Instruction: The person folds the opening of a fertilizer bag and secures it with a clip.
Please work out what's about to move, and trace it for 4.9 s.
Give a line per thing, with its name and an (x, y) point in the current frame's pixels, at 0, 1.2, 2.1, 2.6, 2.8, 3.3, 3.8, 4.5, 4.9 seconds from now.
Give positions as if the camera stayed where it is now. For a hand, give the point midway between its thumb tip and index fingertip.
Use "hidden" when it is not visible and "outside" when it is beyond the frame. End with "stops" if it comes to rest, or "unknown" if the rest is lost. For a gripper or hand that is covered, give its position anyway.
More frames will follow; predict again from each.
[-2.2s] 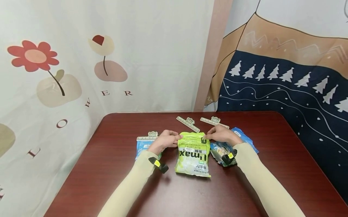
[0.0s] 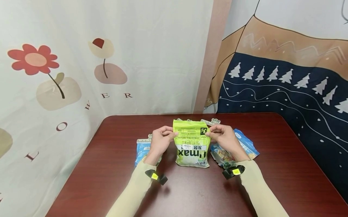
left hand: (172, 132) (172, 134) (176, 135) (176, 136) (176, 136) (175, 137) (175, 138) (185, 139) (187, 139)
right hand: (201, 134) (203, 134) (199, 134) (199, 134) (199, 135) (199, 136) (200, 137) (195, 138) (189, 139)

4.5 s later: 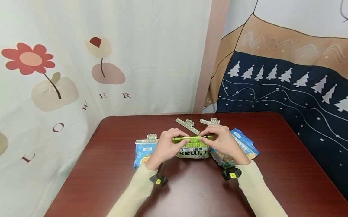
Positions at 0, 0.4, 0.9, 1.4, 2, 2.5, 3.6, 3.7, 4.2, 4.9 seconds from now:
left hand: (185, 139) (187, 139) (186, 140) (184, 139) (184, 137) (179, 139) (174, 137) (174, 138) (170, 137) (169, 135)
right hand: (194, 138) (189, 139) (190, 140) (192, 138) (193, 137) (195, 137) (201, 135) (201, 135) (204, 135) (203, 132)

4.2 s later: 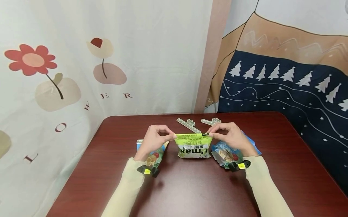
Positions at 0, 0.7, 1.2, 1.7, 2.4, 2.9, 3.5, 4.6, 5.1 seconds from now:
left hand: (171, 137) (170, 135) (167, 126) (173, 121) (183, 123) (186, 123) (185, 124) (183, 122) (183, 123)

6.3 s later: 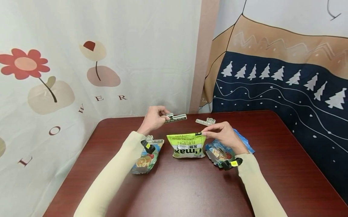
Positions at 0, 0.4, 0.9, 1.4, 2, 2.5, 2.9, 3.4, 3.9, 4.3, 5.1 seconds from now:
long cream sealing clip: (172, 118) (169, 118) (171, 124) (175, 128) (178, 132) (181, 132) (183, 133) (187, 133) stops
left hand: (164, 117) (161, 117) (162, 122) (165, 127) (167, 130) (172, 131) (174, 131) (176, 131) (181, 132) (182, 132) (182, 135)

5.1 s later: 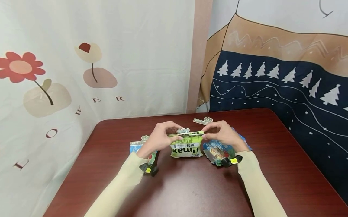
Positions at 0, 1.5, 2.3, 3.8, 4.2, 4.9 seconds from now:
lime-green and white fertilizer bag: (186, 145) (182, 149) (178, 153) stops
long cream sealing clip: (185, 133) (181, 131) (177, 136) stops
left hand: (179, 135) (162, 134) (159, 139) (181, 120) (198, 123) (213, 129)
right hand: (198, 135) (193, 133) (188, 137) (215, 121) (235, 126) unknown

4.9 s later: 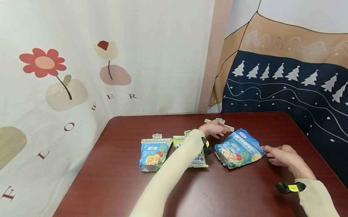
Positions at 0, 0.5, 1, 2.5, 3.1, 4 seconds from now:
blue fertilizer pouch with fruit pictures: (239, 149) (239, 149) (239, 149) (238, 142) (238, 136) (237, 136)
left hand: (225, 131) (229, 132) (228, 132) (223, 126) (219, 120) (215, 127)

